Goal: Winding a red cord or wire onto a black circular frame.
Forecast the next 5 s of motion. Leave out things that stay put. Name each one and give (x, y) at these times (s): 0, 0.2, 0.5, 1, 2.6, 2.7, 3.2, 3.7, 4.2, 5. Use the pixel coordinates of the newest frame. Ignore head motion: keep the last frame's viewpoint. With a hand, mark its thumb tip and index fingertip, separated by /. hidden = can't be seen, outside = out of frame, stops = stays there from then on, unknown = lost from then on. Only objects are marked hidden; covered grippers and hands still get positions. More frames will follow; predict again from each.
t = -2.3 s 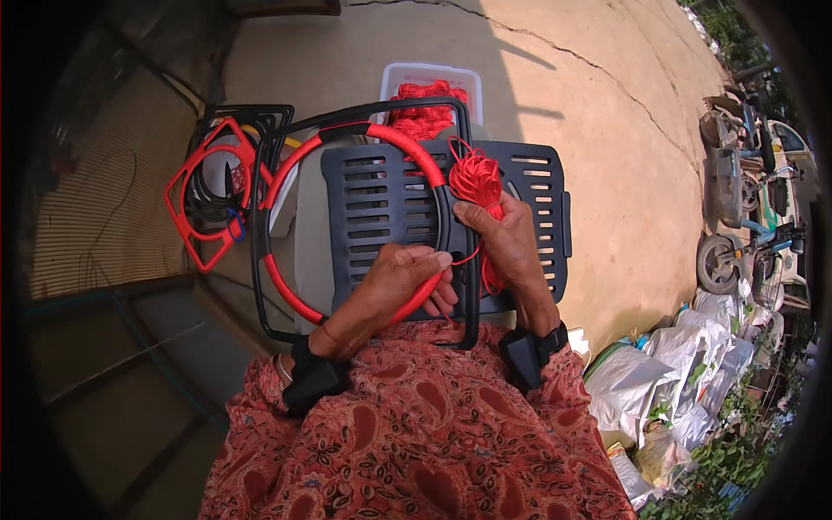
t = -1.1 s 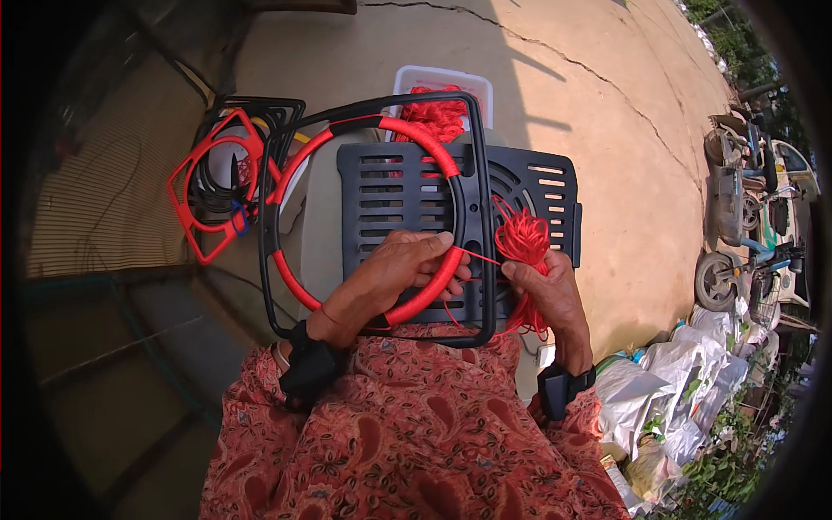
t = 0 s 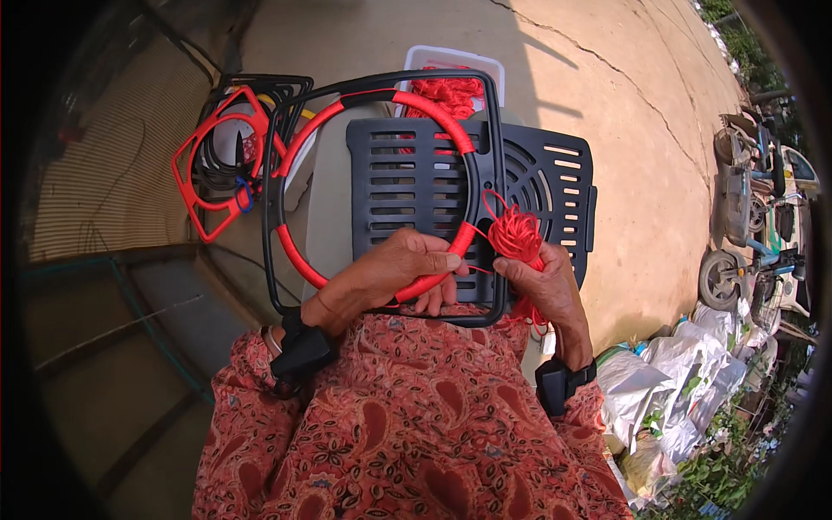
black frame with red-wrapped ring: (376, 198) (376, 200) (377, 199) (378, 196) (377, 182) (371, 171) (342, 151) (340, 159) (340, 173) (339, 189)
bundle of red cord: (519, 256) (516, 260) (519, 262) (521, 259) (583, 241) (515, 283) (485, 242) (449, 254) (448, 230) (586, 137)
left hand: (458, 253)/(461, 273) (456, 267)/(453, 285) (455, 252)/(458, 281) (449, 222)/(465, 256) (477, 222)/(478, 243) (472, 204)/(464, 227) (484, 188)/(460, 199) (470, 172)/(448, 185) (452, 191)/(441, 194) (436, 200)/(436, 215)
right hand: (498, 265)/(500, 254) (493, 273)/(494, 259) (497, 272)/(498, 260) (501, 266)/(501, 259) (574, 222)/(559, 211) (510, 283)/(496, 255) (471, 243)/(490, 215) (462, 249)/(462, 214) (498, 166)/(504, 175) (625, 135)/(603, 119)

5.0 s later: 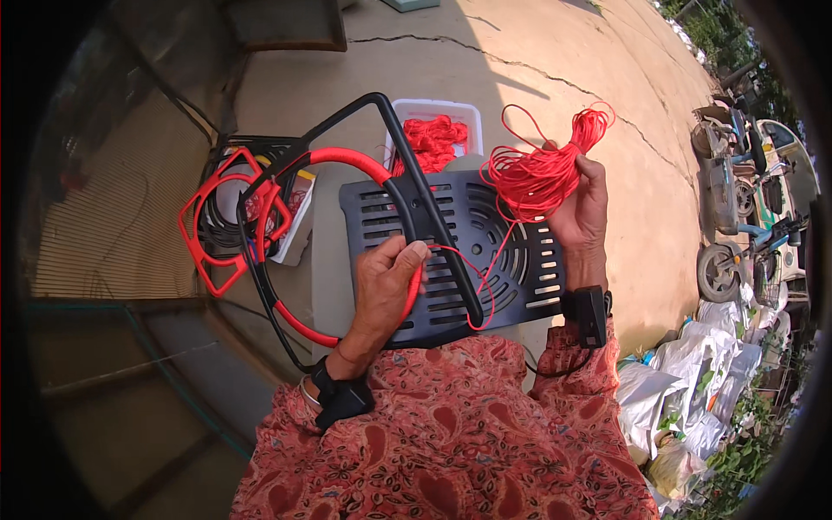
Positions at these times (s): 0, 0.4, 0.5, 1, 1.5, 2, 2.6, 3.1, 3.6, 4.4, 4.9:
black frame with red-wrapped ring: (338, 243) (350, 252) (354, 251) (371, 249) (360, 257) (359, 249) (363, 246) (364, 243) (344, 232) (350, 238) (359, 249)
bundle of red cord: (546, 169) (690, 239) (684, 241) (416, 231) (394, 232) (728, 233) (642, 260) (459, 283) (451, 285) (472, 328) (615, 194)
left hand: (421, 245)/(423, 258) (430, 248)/(437, 267) (434, 249)/(441, 268) (454, 260)/(459, 279) (459, 266)/(461, 289) (453, 257)/(459, 273) (445, 245)/(459, 263) (449, 243)/(456, 260) (441, 231)/(431, 232) (450, 264)/(440, 259) (444, 250)/(448, 263)
right hand: (580, 159)/(558, 150) (701, 215)/(696, 226) (691, 215)/(686, 225) (462, 229)/(462, 214) (408, 233)/(402, 209) (761, 199)/(736, 175) (651, 237)/(642, 228) (480, 303)/(487, 290) (450, 286)/(453, 274) (448, 292)/(470, 300) (658, 177)/(643, 179)

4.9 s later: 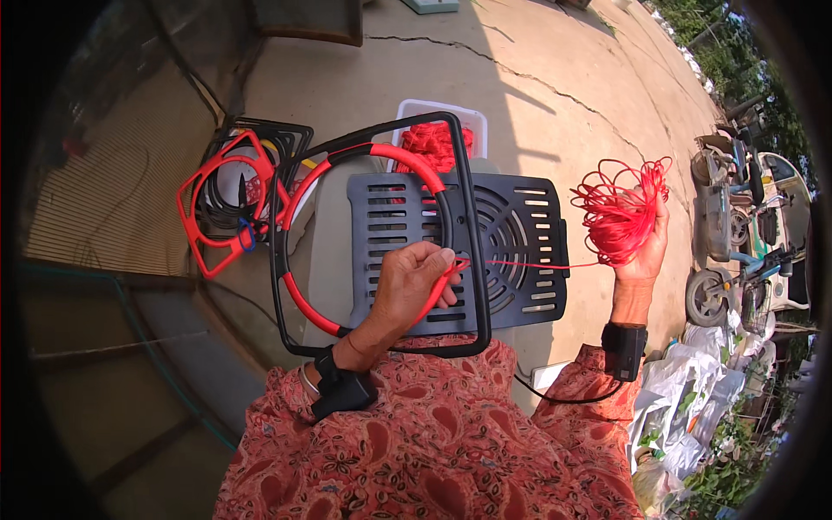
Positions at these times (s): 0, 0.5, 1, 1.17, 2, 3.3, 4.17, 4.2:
black frame with red-wrapped ring: (365, 240) (368, 243) (376, 238) (370, 243) (364, 247) (365, 225) (337, 238) (338, 240)
bundle of red cord: (621, 211) (682, 283) (432, 228) (416, 247) (509, 196) (463, 268) (455, 283) (458, 288)
left hand: (451, 250)/(453, 263) (443, 245)/(455, 266) (457, 261)/(461, 277) (457, 261)/(460, 277) (452, 259)/(459, 274) (459, 236)/(450, 247) (438, 241)/(426, 247) (441, 245)/(429, 251)
right hand: (663, 199)/(649, 199) (696, 255)/(689, 267) (462, 240)/(457, 230) (487, 211)/(480, 211) (556, 150)/(513, 154) (465, 289)/(471, 273) (476, 265)/(482, 246) (485, 256)/(491, 243)

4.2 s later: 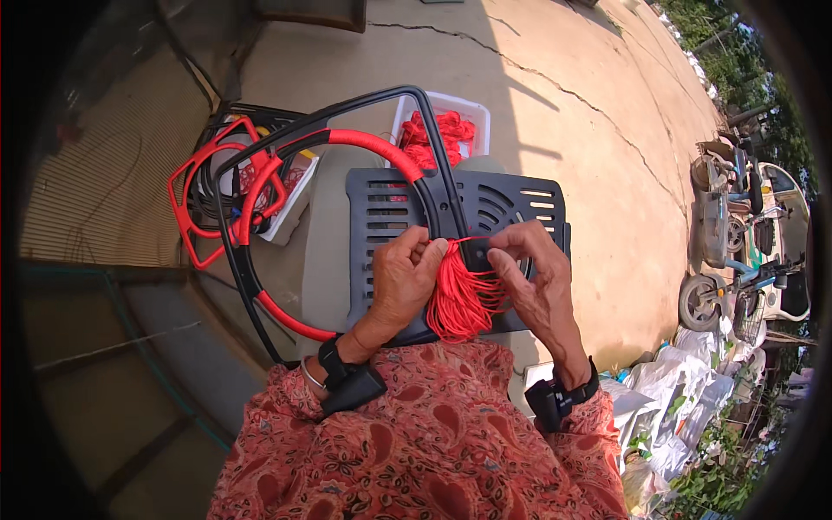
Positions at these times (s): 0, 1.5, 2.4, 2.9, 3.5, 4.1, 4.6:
black frame with red-wrapped ring: (338, 234) (378, 238) (388, 232) (385, 234) (392, 231) (388, 232) (378, 232)
bundle of red cord: (459, 289) (418, 244) (639, 237) (690, 251) (756, 314) (566, 276) (528, 252)
left hand: (444, 244)/(430, 249) (473, 270)/(468, 275) (473, 268)/(475, 276) (472, 273)/(472, 277) (468, 267)/(466, 260) (461, 255)/(463, 276) (459, 251)/(460, 272)
right hand: (490, 258)/(496, 245) (422, 228)/(430, 210) (669, 193)/(652, 223) (733, 226)/(701, 229) (785, 315)/(771, 294) (583, 260)/(572, 246) (527, 264)/(536, 243)

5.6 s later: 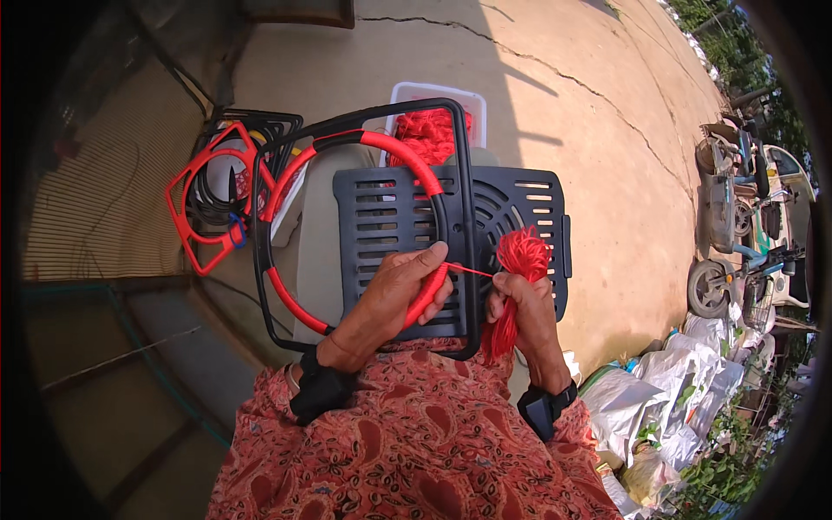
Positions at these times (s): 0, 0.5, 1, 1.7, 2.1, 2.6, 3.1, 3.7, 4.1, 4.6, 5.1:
black frame with red-wrapped ring: (355, 234) (357, 233) (358, 235) (366, 212) (397, 222) (387, 219) (388, 226) (391, 225) (390, 230) (391, 226) (384, 226)
bundle of red cord: (515, 283) (511, 286) (512, 280) (585, 256) (474, 231) (537, 255) (469, 227) (506, 194) (446, 204) (448, 207) (557, 281)
left hand: (441, 245)/(443, 279) (448, 253)/(457, 276) (440, 254)/(453, 273) (457, 271)/(457, 289) (478, 281)/(472, 300) (472, 266)/(471, 286) (475, 276)/(470, 298) (476, 269)/(471, 271) (471, 270)/(467, 275) (471, 270)/(468, 273) (467, 268)/(459, 259)
right hand: (503, 277)/(497, 288) (500, 275)/(493, 287) (499, 269)/(495, 281) (573, 238)/(563, 225) (478, 244)/(479, 228) (545, 248)/(536, 233) (482, 242)/(474, 218) (452, 251)/(449, 231) (514, 258)/(512, 253) (487, 274)/(481, 264) (604, 284)/(591, 266)

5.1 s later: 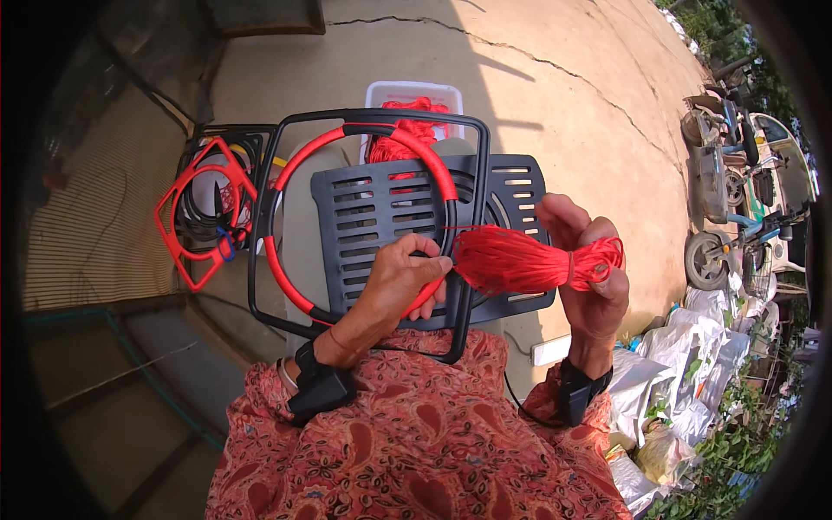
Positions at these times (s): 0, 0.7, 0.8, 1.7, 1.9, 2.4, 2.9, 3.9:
black frame with red-wrapped ring: (360, 225) (359, 223) (359, 224) (342, 229) (342, 231) (341, 229) (347, 230) (353, 223)
bundle of red cord: (536, 261) (568, 351) (551, 327) (492, 292) (493, 310) (500, 300) (499, 312) (500, 307)
left hand: (447, 258)/(439, 250) (446, 255)/(439, 236) (445, 255)/(440, 238) (426, 248)/(432, 250) (422, 251)/(431, 253) (418, 252)/(427, 271) (421, 261)/(428, 277) (435, 261)/(433, 278)
right hand: (585, 259)/(570, 243) (566, 323)/(559, 307) (540, 300)/(531, 279) (468, 260)/(469, 270) (474, 282)/(482, 293) (483, 273)/(496, 291) (483, 284)/(491, 297) (487, 277)/(491, 289)

